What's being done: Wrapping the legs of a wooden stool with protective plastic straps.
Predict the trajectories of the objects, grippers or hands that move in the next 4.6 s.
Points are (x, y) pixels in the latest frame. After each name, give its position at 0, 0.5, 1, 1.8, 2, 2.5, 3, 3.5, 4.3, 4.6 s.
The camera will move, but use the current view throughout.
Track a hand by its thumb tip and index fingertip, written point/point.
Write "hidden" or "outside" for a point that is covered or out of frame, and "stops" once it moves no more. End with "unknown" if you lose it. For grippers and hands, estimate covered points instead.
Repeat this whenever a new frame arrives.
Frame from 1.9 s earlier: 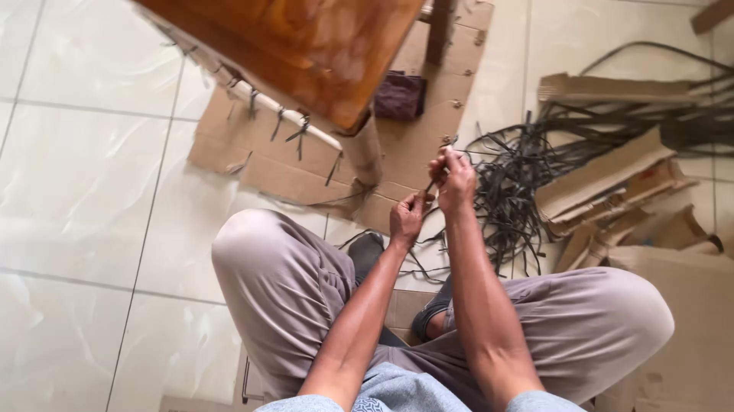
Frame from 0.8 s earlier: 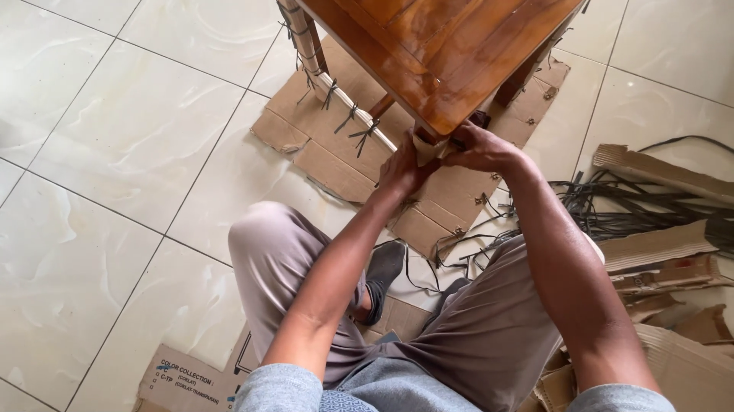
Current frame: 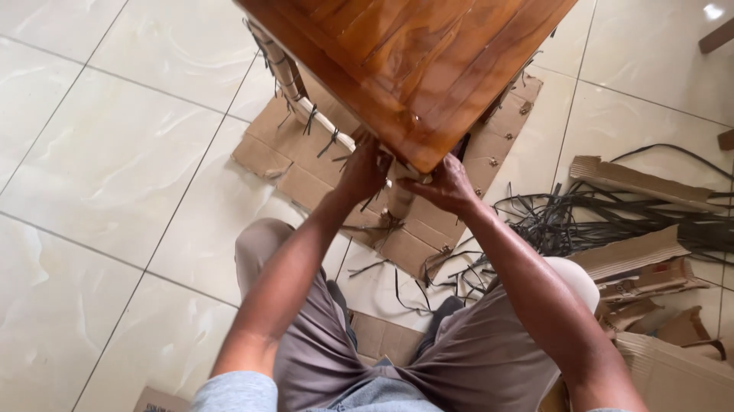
black plastic strap: hidden hidden (385, 179) (402, 188) (405, 186) (409, 187) (410, 192) (407, 188) (403, 178) (402, 177)
left hand: (386, 158)/(383, 133) (386, 157)/(386, 165) (375, 174)/(378, 171) (401, 185)/(402, 183) (405, 180)/(406, 182) (409, 178)/(403, 184) (413, 190)/(409, 192) (410, 200)/(411, 199) (406, 184)/(402, 189) (390, 169)/(396, 178)
right hand: (403, 187)/(412, 157) (401, 195)/(410, 162) (392, 184)/(411, 157) (413, 178)/(436, 175) (413, 177)/(435, 174) (425, 202)/(427, 204) (430, 202)/(430, 202) (405, 190)/(409, 185) (412, 186)/(409, 186) (412, 184)/(412, 183)

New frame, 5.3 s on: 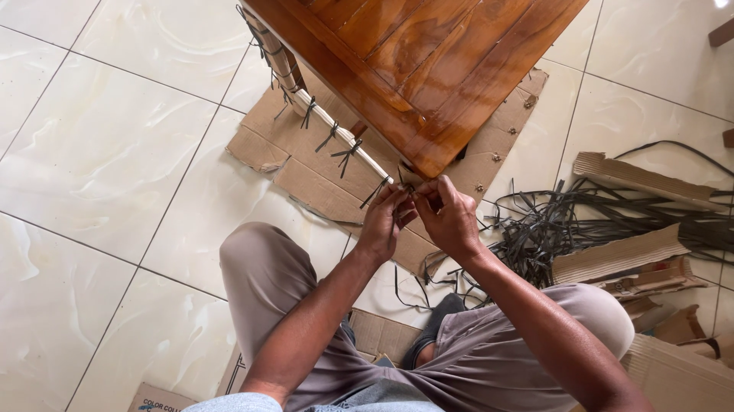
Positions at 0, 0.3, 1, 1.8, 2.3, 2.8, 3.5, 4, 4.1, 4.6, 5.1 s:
black plastic strap: (408, 189) (408, 189) (409, 193) (414, 193) (415, 187) (414, 190) (414, 199) (413, 199) (413, 198) (416, 203) (423, 197)
left hand: (405, 190)/(404, 190) (406, 189)/(408, 189) (412, 211)/(406, 213) (393, 179)/(397, 200) (373, 173)/(376, 187) (374, 170)/(375, 190) (414, 221)/(418, 228) (416, 213)/(416, 220) (411, 209)/(415, 213) (413, 207)/(423, 200) (413, 197)/(417, 196)
right hand: (415, 195)/(421, 191) (419, 194)/(417, 190) (420, 203)/(419, 199) (433, 197)/(432, 198) (434, 196)/(438, 192) (435, 200)/(430, 190) (421, 203)/(414, 196) (411, 213)/(409, 209) (411, 210)/(412, 208) (419, 209)/(419, 210) (425, 204)/(432, 200)

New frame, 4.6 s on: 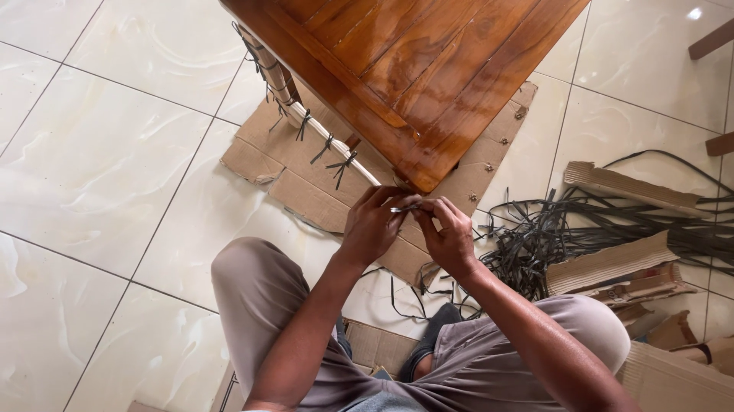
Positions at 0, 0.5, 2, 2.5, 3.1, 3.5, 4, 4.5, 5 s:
left hand: (410, 206)/(420, 199) (410, 197)/(414, 195) (407, 199)/(412, 196) (403, 198)/(409, 195) (408, 203)/(400, 205) (409, 202)/(401, 202) (394, 186)/(393, 192) (384, 175)/(386, 182) (399, 185)/(394, 190)
right hand: (416, 209)/(416, 210) (421, 204)/(429, 200) (422, 201)/(418, 198) (414, 204)/(410, 199) (409, 207)/(406, 207) (406, 209)/(406, 206) (417, 204)/(420, 201) (428, 202)/(429, 201) (424, 215)/(426, 213)

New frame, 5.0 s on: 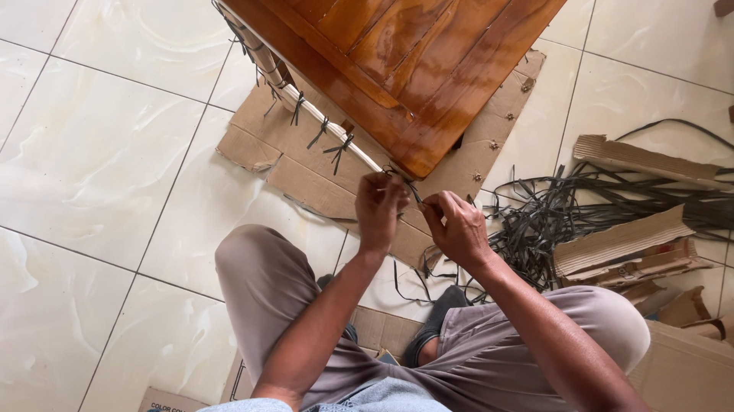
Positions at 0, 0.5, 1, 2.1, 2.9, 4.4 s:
black plastic strap: hidden hidden hidden (476, 256) (489, 262) (479, 213)
left hand: (398, 176)/(393, 181) (421, 185)/(403, 188) (443, 227)/(434, 228) (436, 274)/(434, 266) (480, 278)/(487, 271) (389, 174)/(381, 163)
right hand: (425, 207)/(427, 204) (429, 213)/(430, 212) (463, 226)/(464, 228) (503, 266)/(499, 264) (494, 250)/(498, 243) (454, 165)/(452, 171)

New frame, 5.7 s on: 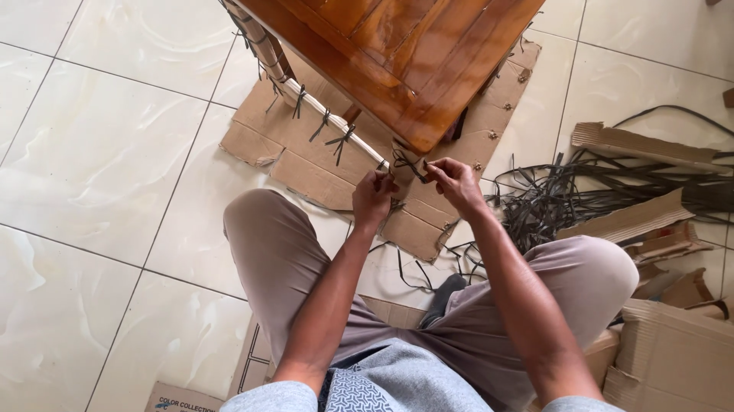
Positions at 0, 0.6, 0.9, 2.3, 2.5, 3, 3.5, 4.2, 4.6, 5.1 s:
black plastic strap: (417, 173) (406, 196) (407, 199) (411, 184) stops
left hand: (390, 178)/(393, 182) (403, 187)/(400, 185) (408, 187)/(403, 185) (409, 186)/(407, 178) (409, 184)/(406, 176) (408, 182)/(399, 169) (405, 184)/(392, 160) (412, 192)/(412, 189) (385, 168)/(403, 178) (408, 178)/(407, 178)
right hand: (429, 168)/(426, 168) (413, 191)/(413, 192) (410, 193)/(409, 192) (417, 195)/(411, 188) (418, 195)/(412, 188) (421, 187)/(425, 170) (422, 192)/(424, 171) (424, 193)/(412, 181) (417, 185)/(414, 180) (419, 181)/(423, 177)

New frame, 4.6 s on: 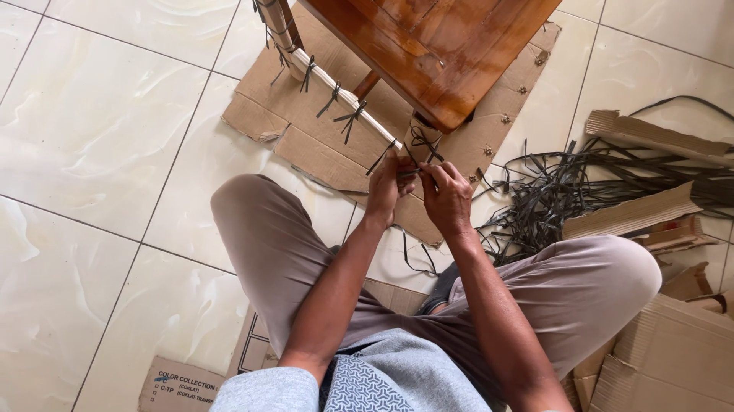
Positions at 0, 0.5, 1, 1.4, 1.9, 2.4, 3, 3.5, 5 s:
left hand: (390, 152)/(408, 164) (412, 164)/(412, 163) (416, 174)/(414, 166) (415, 171)/(410, 171) (402, 160)/(401, 164) (409, 167)/(413, 162) (421, 171)/(417, 174) (419, 160)/(416, 161) (420, 164)/(420, 165)
right hand: (422, 171)/(420, 166) (425, 168)/(430, 163) (422, 171)/(420, 166) (426, 172)/(426, 162) (439, 158)/(440, 160) (431, 170)/(432, 167) (421, 169)/(419, 160) (422, 170)/(419, 160) (426, 168)/(425, 159)

